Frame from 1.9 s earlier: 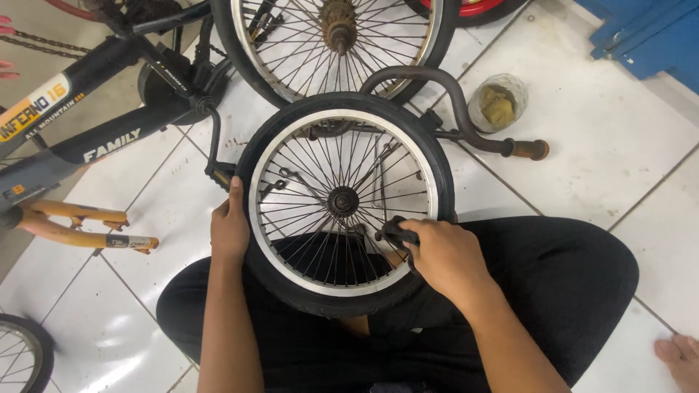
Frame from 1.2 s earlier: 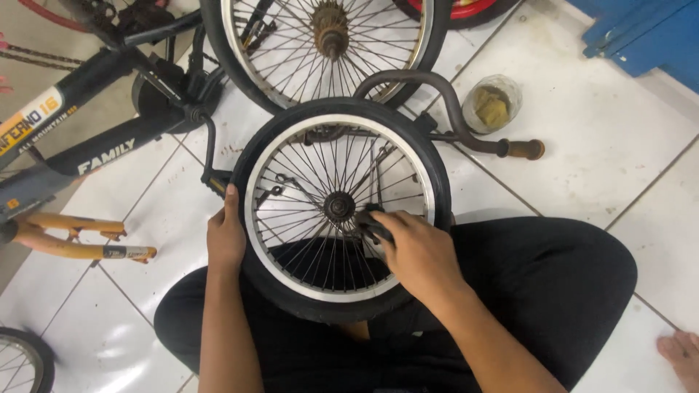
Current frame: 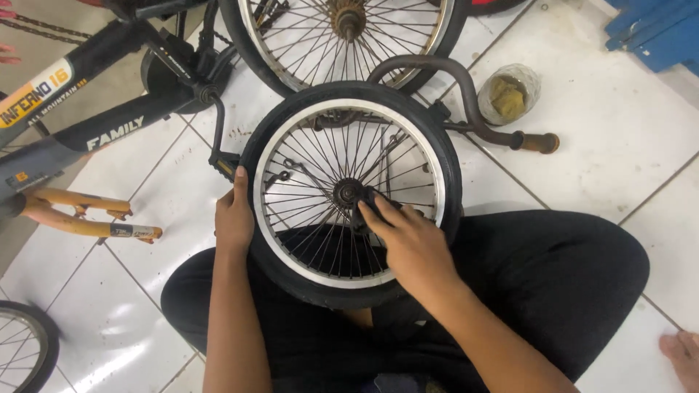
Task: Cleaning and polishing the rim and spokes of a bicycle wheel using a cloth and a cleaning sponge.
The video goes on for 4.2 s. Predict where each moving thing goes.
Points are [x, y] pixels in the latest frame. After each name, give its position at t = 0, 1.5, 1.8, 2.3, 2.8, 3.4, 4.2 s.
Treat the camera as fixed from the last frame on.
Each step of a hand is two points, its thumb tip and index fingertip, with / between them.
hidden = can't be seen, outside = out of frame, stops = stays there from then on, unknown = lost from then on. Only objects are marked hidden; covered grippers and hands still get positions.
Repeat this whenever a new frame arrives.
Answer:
dark cleaning cloth: [368, 207] [408, 250] [365, 222] [361, 226] [346, 260] [330, 255] [350, 216]
left hand: [240, 176]/[249, 194] [241, 170]/[237, 212] [244, 175]/[265, 204] [238, 172]/[252, 187] [238, 170]/[253, 186] [235, 171]/[254, 182] [241, 169]/[250, 189]
right hand: [392, 235]/[367, 208] [416, 295]/[382, 264] [387, 262]/[354, 223] [388, 261]/[353, 225] [378, 280]/[341, 250] [364, 273]/[330, 243] [329, 233]/[327, 214]

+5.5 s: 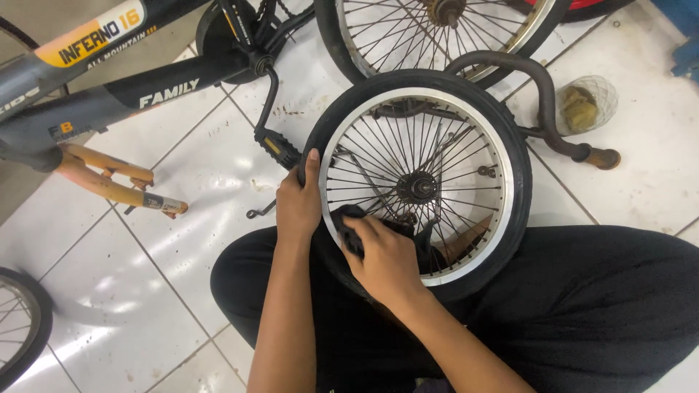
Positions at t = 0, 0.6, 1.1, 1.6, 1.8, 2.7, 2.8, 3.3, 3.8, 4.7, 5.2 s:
dark cleaning cloth: [360, 227] [353, 210] [342, 200] [355, 170] [374, 167] [375, 150] [361, 144] [369, 158] [372, 162] [400, 162] [401, 149]
left hand: [319, 150]/[309, 172] [321, 149]/[312, 170] [319, 145]/[312, 168] [320, 141]/[307, 166] [315, 142]/[311, 168] [321, 136]/[311, 163] [321, 138]/[313, 163] [320, 128]/[305, 160] [317, 141]/[316, 159] [317, 140]/[325, 161] [318, 140]/[323, 159]
right hand: [343, 240]/[344, 220] [341, 220]/[340, 202] [328, 223]/[329, 192] [339, 192]/[348, 158] [359, 196]/[375, 151] [360, 176]/[377, 148] [348, 168]/[361, 140] [373, 158]/[367, 124] [400, 162]/[380, 123] [418, 129]/[389, 126] [406, 132]/[400, 104]

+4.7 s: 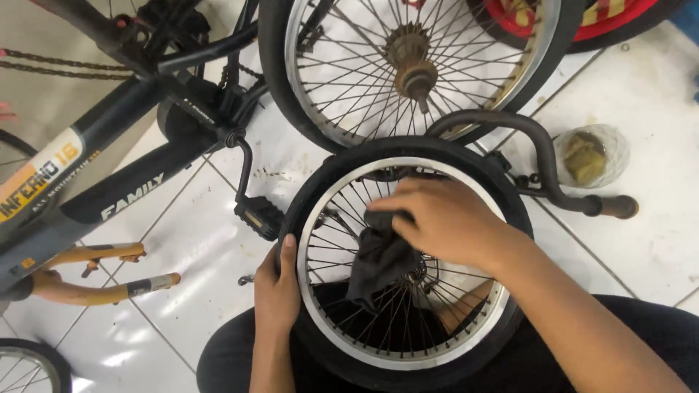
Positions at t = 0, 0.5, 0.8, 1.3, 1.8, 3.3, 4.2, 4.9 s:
dark cleaning cloth: [380, 255] [382, 234] [398, 265] [397, 235] [419, 214] [463, 287] [446, 278] [431, 289]
small bicycle wheel with polished silver rim: [408, 263] [408, 266] [407, 267] [407, 267] [407, 267] [396, 252] [409, 262] [408, 270]
left hand: [289, 236]/[305, 244] [289, 237]/[302, 241] [290, 238]/[299, 241] [298, 230]/[290, 237] [300, 232]/[289, 240] [288, 237]/[283, 238] [294, 246]/[292, 245] [294, 253]/[293, 248]
right hand: [396, 220]/[367, 210] [385, 216]/[378, 182] [413, 270]/[397, 249] [426, 246]/[401, 214] [441, 235]/[417, 200] [477, 286]/[466, 251] [429, 316]/[439, 251] [431, 319]/[425, 271]

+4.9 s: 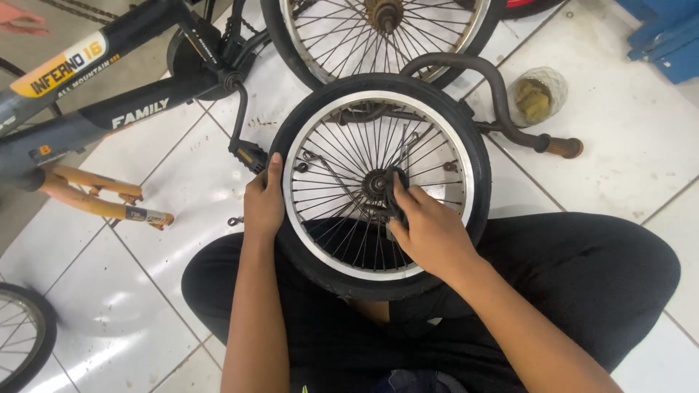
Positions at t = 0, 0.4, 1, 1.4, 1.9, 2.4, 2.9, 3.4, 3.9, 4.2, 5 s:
dark cleaning cloth: [395, 193] [422, 180] [398, 208] [372, 197] [404, 204] [397, 201] [403, 204] [404, 193] [410, 185] [399, 181] [398, 177]
right hand: [394, 218]/[391, 180] [421, 201]/[419, 166] [404, 228]/[385, 194] [375, 219]/[364, 193] [410, 219]/[397, 204] [390, 221]/[391, 190] [402, 215]/[396, 195] [402, 208]/[400, 181] [411, 197]/[409, 174] [403, 192]/[394, 172] [407, 192]/[391, 169]

